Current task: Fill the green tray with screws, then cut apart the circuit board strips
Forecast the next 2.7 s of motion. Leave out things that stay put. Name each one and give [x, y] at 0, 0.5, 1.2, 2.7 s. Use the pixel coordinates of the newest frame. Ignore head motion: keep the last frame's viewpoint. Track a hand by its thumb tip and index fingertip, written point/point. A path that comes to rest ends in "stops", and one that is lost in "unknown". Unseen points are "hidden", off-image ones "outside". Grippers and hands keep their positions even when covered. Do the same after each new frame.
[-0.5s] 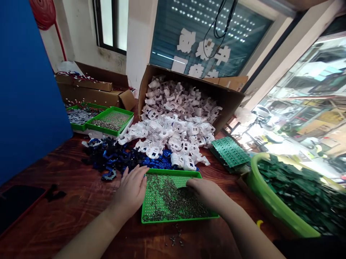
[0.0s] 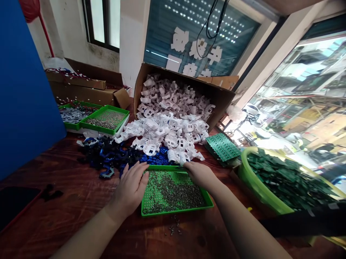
small dark blue plastic scraper: [182, 171] [184, 172] [185, 173] [197, 185]
left hand: [147, 174]/[150, 167] [149, 177]/[153, 169] [140, 171]/[146, 165] [143, 172]/[148, 167]
right hand: [185, 169]/[183, 170] [188, 171]/[188, 171] [189, 172]/[188, 172] [199, 187]/[199, 186]

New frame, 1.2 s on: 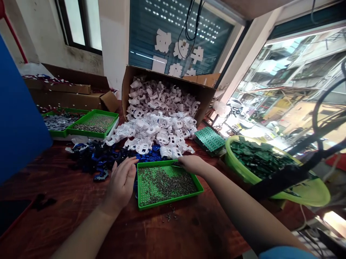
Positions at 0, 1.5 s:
small dark blue plastic scraper: [178, 166] [189, 175]
right hand: [182, 164]/[181, 164] [191, 177]/[191, 175]

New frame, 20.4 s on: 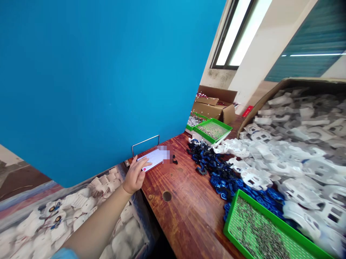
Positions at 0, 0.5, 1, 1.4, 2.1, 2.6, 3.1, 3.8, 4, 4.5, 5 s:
small dark blue plastic scraper: hidden hidden hidden outside outside [269, 242] outside [265, 236] outside outside [291, 258]
left hand: [145, 171]/[149, 159] [150, 172]/[153, 158] [194, 206]/[201, 181] outside/[270, 208] outside/[260, 207] [249, 217]/[250, 195] [249, 226]/[250, 202] unknown

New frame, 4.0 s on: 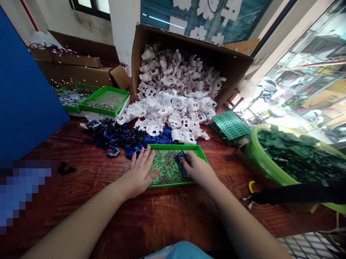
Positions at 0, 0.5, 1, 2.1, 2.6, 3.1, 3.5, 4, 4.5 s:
small dark blue plastic scraper: [183, 163] [191, 160] [179, 164] [190, 175] [176, 159] [184, 170] [176, 154] [179, 166] [187, 163]
right hand: [183, 161]/[184, 157] [192, 161]/[190, 157] [179, 161]/[180, 157] [194, 172]/[191, 174] [182, 156]/[179, 156] [187, 167]/[186, 168] [182, 155]/[180, 155] [181, 164]/[183, 166] [189, 160]/[190, 161]

